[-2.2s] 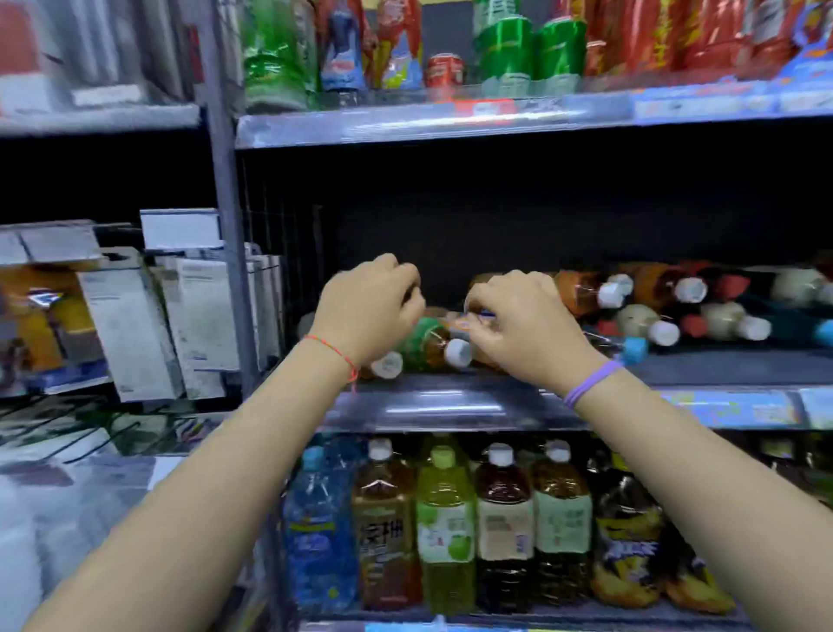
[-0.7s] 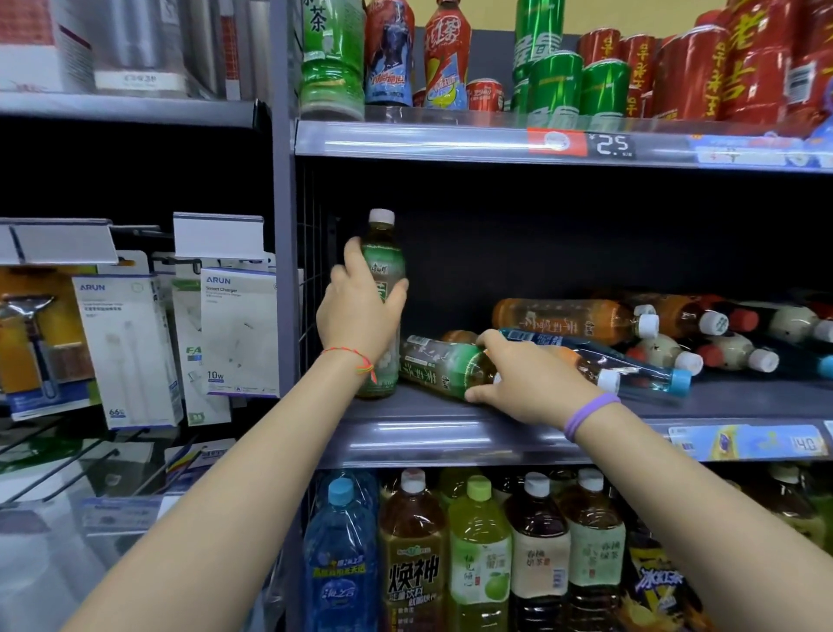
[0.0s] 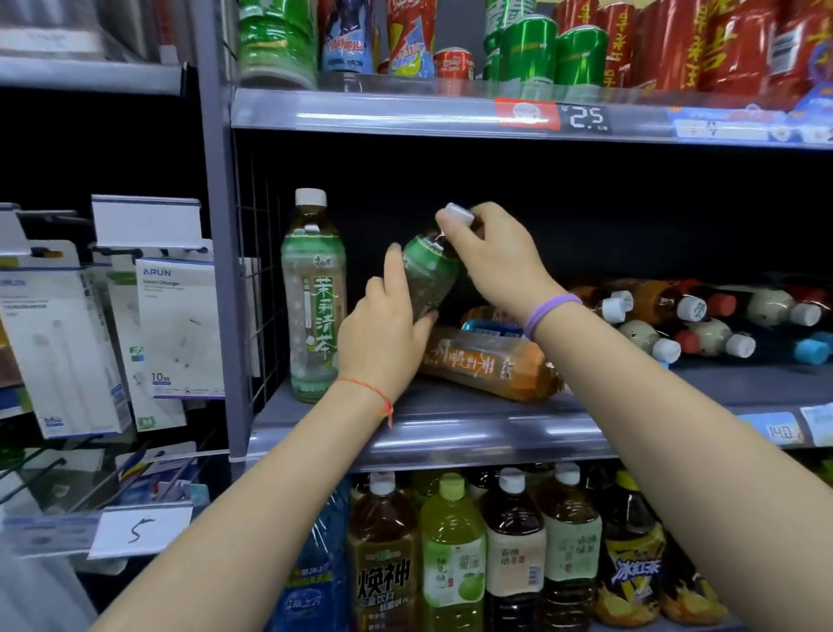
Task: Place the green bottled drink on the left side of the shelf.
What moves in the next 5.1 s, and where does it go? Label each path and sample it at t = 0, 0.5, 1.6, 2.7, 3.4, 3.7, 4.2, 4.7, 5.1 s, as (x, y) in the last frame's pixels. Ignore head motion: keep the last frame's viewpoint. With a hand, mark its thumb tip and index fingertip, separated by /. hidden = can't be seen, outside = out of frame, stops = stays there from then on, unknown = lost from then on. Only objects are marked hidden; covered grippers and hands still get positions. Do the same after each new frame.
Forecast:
green jasmine tea bottle: (424, 276) (395, 286) (374, 296) stops
orange tea bottle: (492, 362) (472, 357) (452, 291) (413, 273) stops
clear blue soda bottle: (501, 328) hidden (530, 354) (508, 293) (473, 291) stops
orange tea bottle: (586, 304) (586, 304) (586, 304) (541, 345) (546, 294) (515, 296) (467, 284) (440, 296) (440, 296)
red iced tea bottle: hidden hidden (684, 332) (684, 332) (684, 332) (684, 332) (547, 321) (583, 342) (717, 279)
left hand: (432, 306)/(389, 239) (410, 300)/(413, 245) (467, 296)/(435, 233) (531, 283)/(472, 236) (462, 330)/(470, 276) (450, 329)/(462, 279) (512, 342)/(497, 333) (549, 346)/(540, 324) (610, 322)/(563, 284)
right hand: (441, 213)/(454, 224) (465, 386)/(468, 324) (539, 387)/(558, 336) (553, 370)/(572, 332) (581, 196)/(576, 211) (511, 223)/(509, 240) (536, 313)/(541, 317) (565, 346)/(579, 321) (645, 221)/(645, 212)

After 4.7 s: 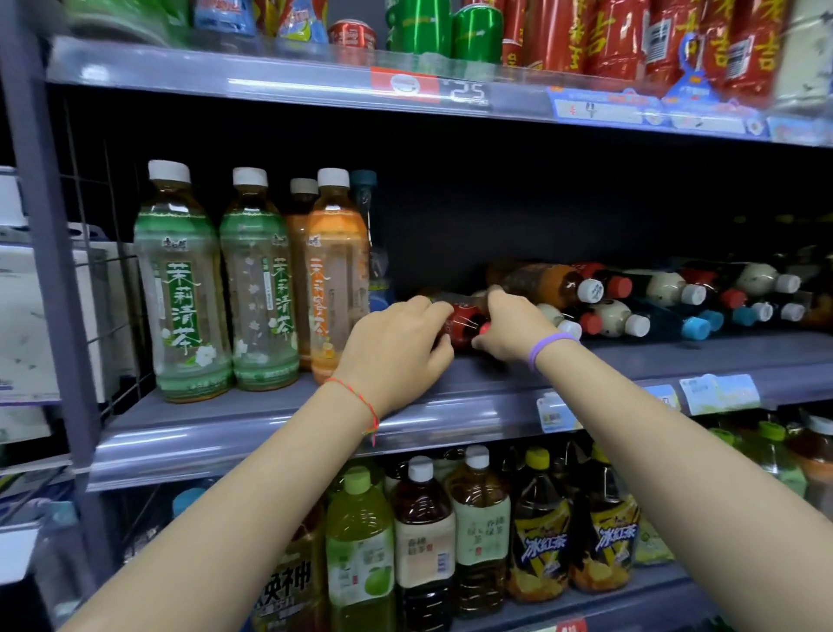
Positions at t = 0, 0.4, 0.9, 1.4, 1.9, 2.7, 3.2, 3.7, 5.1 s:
red iced tea bottle: (458, 322) (557, 255) (510, 267) (492, 228) stops
orange tea bottle: (544, 283) (544, 283) (544, 283) (580, 278) (529, 277) (453, 272) (464, 277) stops
cream and green milk tea bottle: (549, 318) (549, 318) (549, 318) (549, 318) (549, 318) (480, 327) (543, 277) (535, 272) (471, 272)
orange tea bottle: hidden (541, 314) (541, 314) (541, 314) (541, 314) (541, 314) (541, 314) (556, 315) (545, 271)
left hand: (449, 330)/(443, 309) (513, 305)/(470, 269) (478, 291)/(426, 290) (489, 309)/(476, 271) (559, 305)/(511, 274) (466, 308)/(468, 253) (532, 320)/(517, 248) (542, 258)/(496, 198) (559, 262)/(503, 217)
right hand: (474, 331)/(489, 305) (535, 202)/(537, 194) (516, 331)/(493, 311) (520, 301)/(508, 290) (553, 190)/(551, 163) (480, 345)/(482, 315) (553, 261)/(560, 251) (533, 336)/(539, 315) (552, 294)/(547, 296)

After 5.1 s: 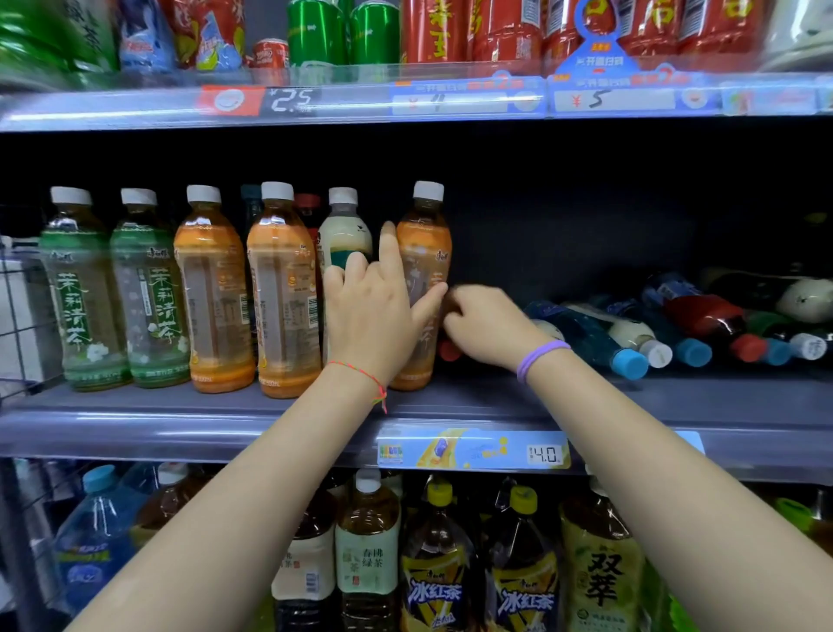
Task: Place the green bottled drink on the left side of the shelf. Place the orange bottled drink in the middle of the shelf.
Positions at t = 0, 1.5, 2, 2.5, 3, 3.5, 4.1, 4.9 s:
orange tea bottle: (420, 287) (382, 236) (382, 236) (382, 236) (382, 236) (382, 236) hidden hidden
red iced tea bottle: hidden (459, 287) (425, 286) (397, 274) (391, 289) stops
red iced tea bottle: (450, 347) (450, 347) (507, 345) (509, 283) (454, 287) (447, 292) stops
cream and green milk tea bottle: (629, 335) (629, 335) (629, 335) (629, 335) (629, 335) (532, 342) (578, 289) (507, 287)
clear blue soda bottle: (588, 341) (588, 341) (588, 341) (588, 341) (588, 341) (588, 341) (588, 341) (648, 276)
left hand: (437, 277)/(377, 227) (473, 290)/(422, 251) (401, 327)/(433, 270) (431, 313)/(423, 294) (472, 343)/(468, 265) (491, 334)/(519, 299) (566, 297)/(511, 286) (633, 321)/(589, 265)
right hand: (452, 311)/(448, 314) (503, 266)/(491, 270) (491, 366)/(481, 351) (503, 194)/(519, 200) (480, 215)/(462, 252) (535, 345)/(550, 317) (596, 271)/(594, 271) (655, 201)/(652, 214)

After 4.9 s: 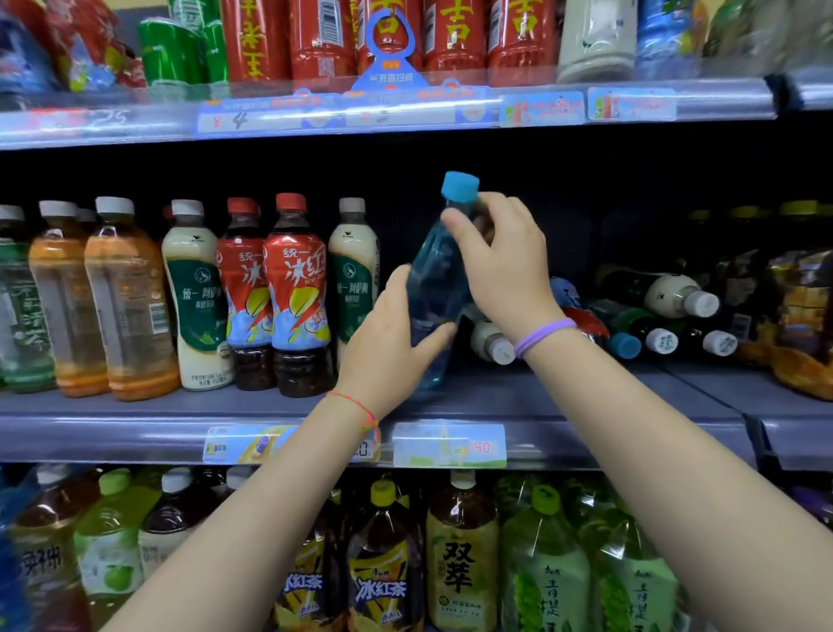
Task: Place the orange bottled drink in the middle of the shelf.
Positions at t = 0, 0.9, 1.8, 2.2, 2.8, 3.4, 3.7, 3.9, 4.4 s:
clear blue soda bottle: (439, 280) (415, 251) stops
cream and green milk tea bottle: (487, 339) (484, 335) (462, 288) (436, 290) (400, 296) stops
clear blue soda bottle: hidden hidden (554, 313) (506, 326) (516, 291) (462, 277) stops
red iced tea bottle: (582, 319) (582, 319) (582, 319) (582, 319) (582, 319) (534, 341) (545, 301) (554, 283) (512, 291)
left hand: (456, 322)/(421, 270) (454, 335)/(452, 322) (488, 317)/(424, 267) (426, 322)/(449, 267) (538, 339)/(475, 267) (499, 356)/(511, 340) (548, 356)/(520, 276) (567, 323)/(526, 272) (519, 296)/(474, 298)
right hand: (455, 208)/(458, 220) (490, 354)/(504, 340) (506, 346)/(486, 329) (505, 361)/(493, 342) (525, 185)/(521, 199) (545, 358)/(556, 328) (539, 281)/(560, 275) (564, 199)/(573, 206) (504, 240)/(504, 263)

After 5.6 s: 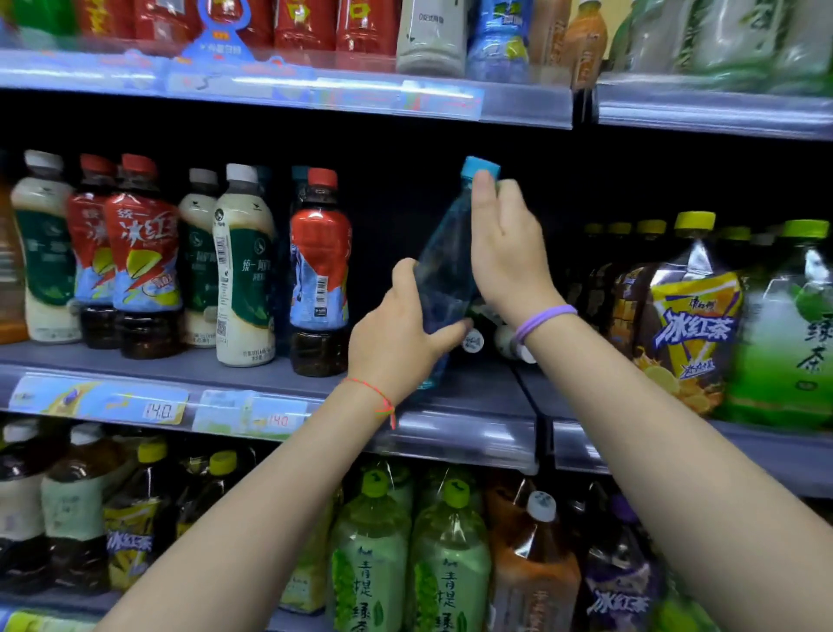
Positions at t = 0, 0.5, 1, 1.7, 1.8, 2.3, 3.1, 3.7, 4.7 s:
clear blue soda bottle: (449, 271) (424, 261) (389, 213) stops
green jasmine tea bottle: (478, 332) (454, 325) (474, 282) (415, 280) (408, 278) (394, 272) (394, 271) (390, 279) (390, 279)
cream and green milk tea bottle: (505, 339) (505, 339) (505, 339) (499, 323) (496, 323) (452, 353) (466, 283) (446, 268) (455, 275)
green jasmine tea bottle: (550, 332) (550, 332) (550, 332) (550, 332) (550, 332) (550, 332) (549, 328) (547, 325) (500, 332)
left hand: (464, 319)/(411, 270) (411, 320)/(427, 265) (499, 325)/(465, 273) (447, 326)/(387, 247) (433, 324)/(392, 246) (420, 298)/(409, 251) (406, 319)/(405, 250) (478, 335)/(479, 294) (450, 295)/(444, 263)
right hand: (477, 191)/(473, 224) (469, 339)/(452, 338) (531, 182)/(524, 193) (502, 358)/(496, 347) (488, 355)/(482, 354) (483, 356)/(442, 317) (440, 284)/(462, 268) (523, 335)/(535, 325) (496, 365)/(499, 314)

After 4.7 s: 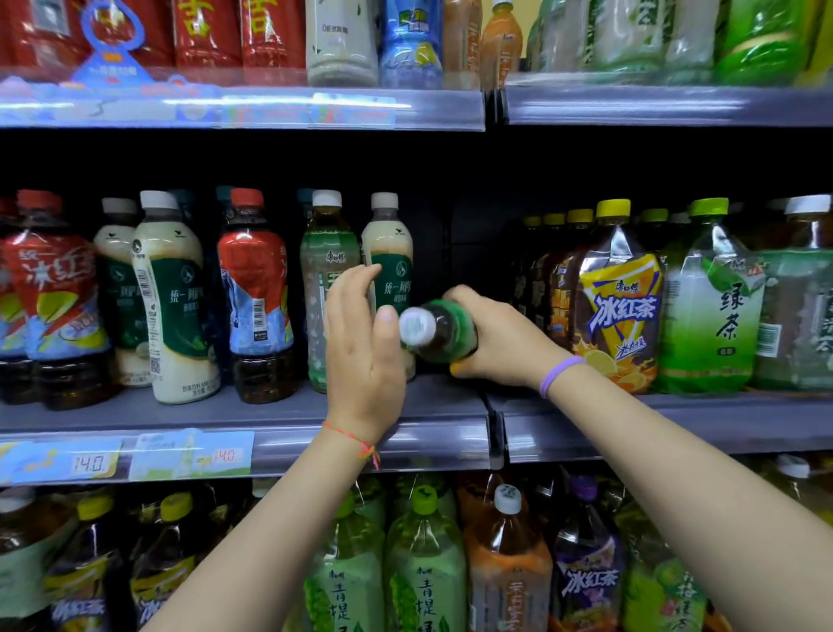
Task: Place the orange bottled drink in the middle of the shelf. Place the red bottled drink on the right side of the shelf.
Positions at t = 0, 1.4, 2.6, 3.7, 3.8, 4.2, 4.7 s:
cream and green milk tea bottle: (173, 298) (173, 298) (173, 298) (173, 298) (173, 298) (118, 269) (182, 255)
red iced tea bottle: (255, 297) (255, 297) (255, 297) (158, 291) (137, 291) (165, 292) (210, 289)
green jasmine tea bottle: (329, 289) (344, 294) (501, 289) stops
cream and green milk tea bottle: (388, 280) (387, 284) (368, 288) (314, 290) (297, 288) (298, 290) (218, 264)
green jasmine tea bottle: (446, 331) (526, 221) stops
left hand: (381, 301)/(378, 269) (369, 321)/(299, 247) (357, 319)/(342, 298) (192, 329)/(132, 289) (180, 330)/(122, 288) (199, 331)/(143, 281) (203, 339)/(219, 303)
right hand: (445, 364)/(443, 313) (391, 313)/(399, 306) (373, 318)/(395, 287) (299, 332)/(342, 319) (289, 332)/(331, 320) (301, 327)/(343, 328) (187, 314)/(260, 283)

